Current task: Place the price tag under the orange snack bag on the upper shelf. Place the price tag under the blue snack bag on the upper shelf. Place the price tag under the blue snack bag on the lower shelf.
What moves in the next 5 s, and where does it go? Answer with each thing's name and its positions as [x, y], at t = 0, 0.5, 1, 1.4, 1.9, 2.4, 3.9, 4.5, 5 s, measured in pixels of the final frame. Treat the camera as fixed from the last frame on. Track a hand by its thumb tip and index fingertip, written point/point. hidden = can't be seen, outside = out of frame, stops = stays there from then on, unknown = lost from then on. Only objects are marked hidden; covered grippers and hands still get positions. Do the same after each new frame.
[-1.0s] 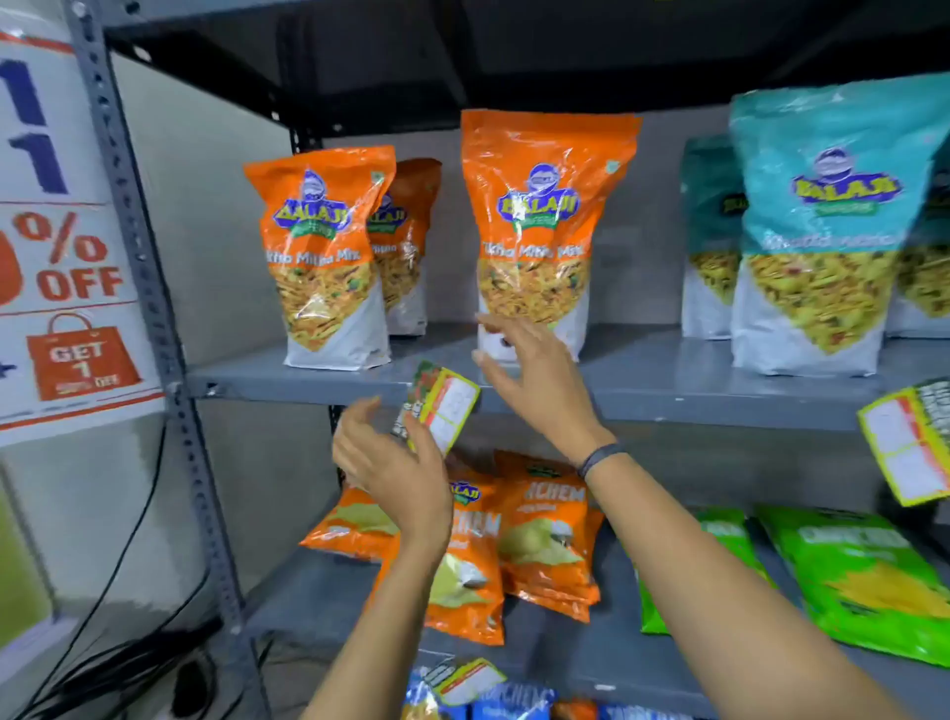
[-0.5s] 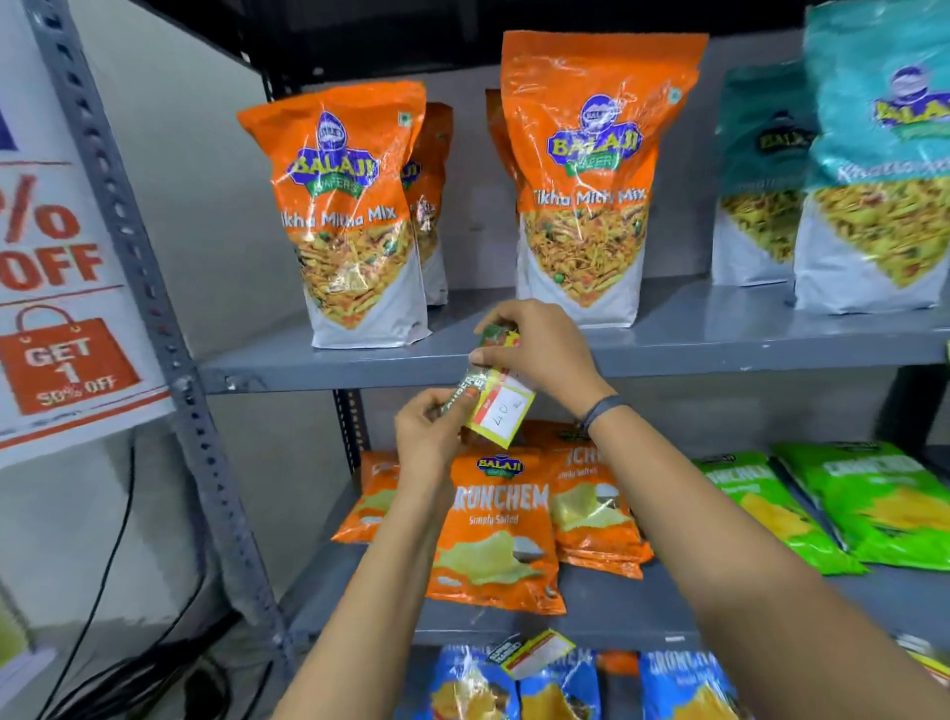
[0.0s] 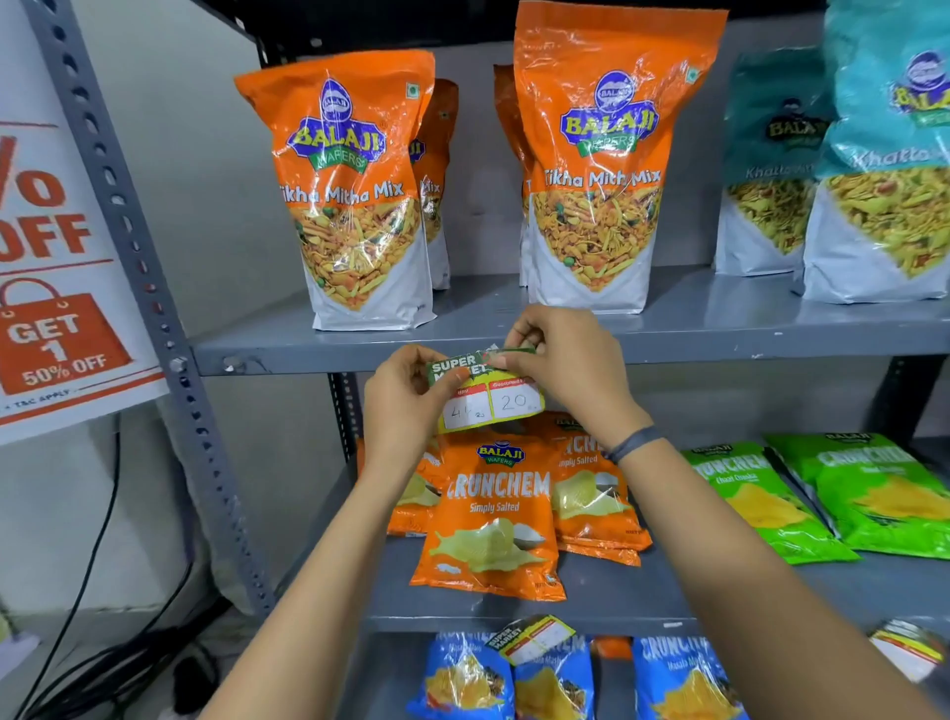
yellow and green supermarket price tag: outside outside outside outside outside outside [924, 355] [864, 357] hidden
left hand: [463, 367]/[449, 369] [472, 354]/[446, 354] [484, 337]/[442, 340] [622, 332]/[612, 307] outside outside outside [897, 647]/[861, 666] [888, 619]/[895, 649]
right hand: [486, 354]/[510, 351] [494, 349]/[517, 350] [513, 345]/[525, 339] [695, 327]/[697, 323] outside outside outside [924, 648]/outside [911, 638]/[910, 653]

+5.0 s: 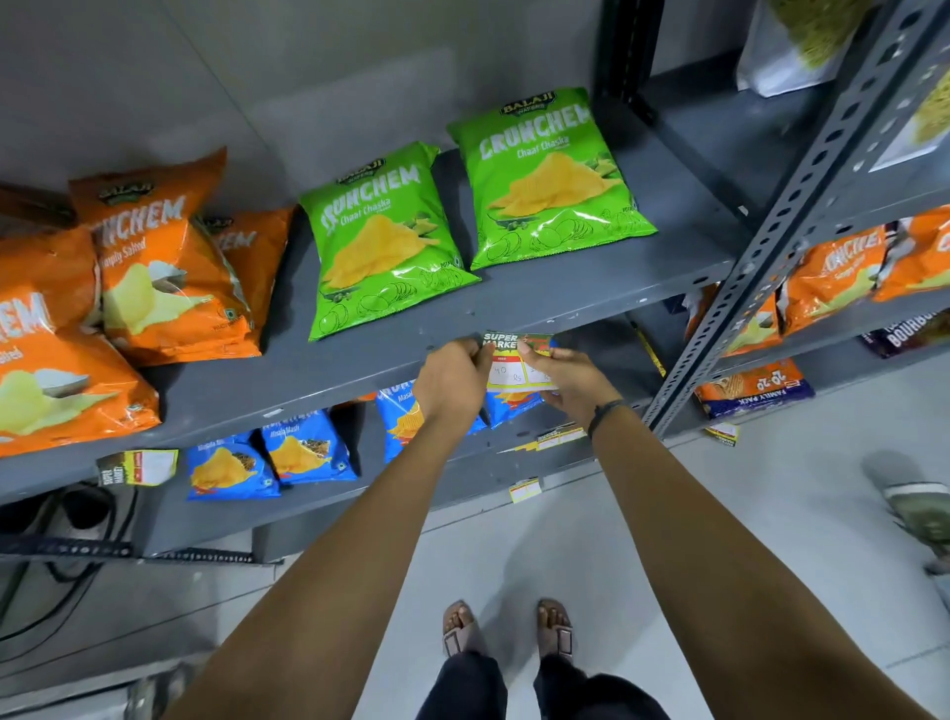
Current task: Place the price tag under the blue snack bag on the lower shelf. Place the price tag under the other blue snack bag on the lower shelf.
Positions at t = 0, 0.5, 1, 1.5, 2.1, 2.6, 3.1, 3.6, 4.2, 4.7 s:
yellow and green supermarket price tag: [138, 468] [138, 468] [138, 468] [138, 468] [138, 468] [138, 468] [119, 484] [111, 500] [104, 511] [115, 493]
left hand: [485, 341]/[477, 371] [494, 363]/[487, 370] [494, 360]/[478, 373] [482, 341]/[468, 351] [474, 332]/[443, 343] [71, 490]/[73, 504] [121, 486]/[107, 501] [78, 491]/[76, 507] [67, 504]/[53, 517] [84, 487]/[81, 500]
right hand: [517, 346]/[517, 359] [526, 367]/[540, 372] [530, 358]/[540, 361] [520, 341]/[533, 351] [524, 355]/[552, 342] [184, 449]/[202, 443] [98, 462]/[95, 459] [102, 462]/[103, 459] [118, 480]/[118, 485] [165, 503]/[138, 503]

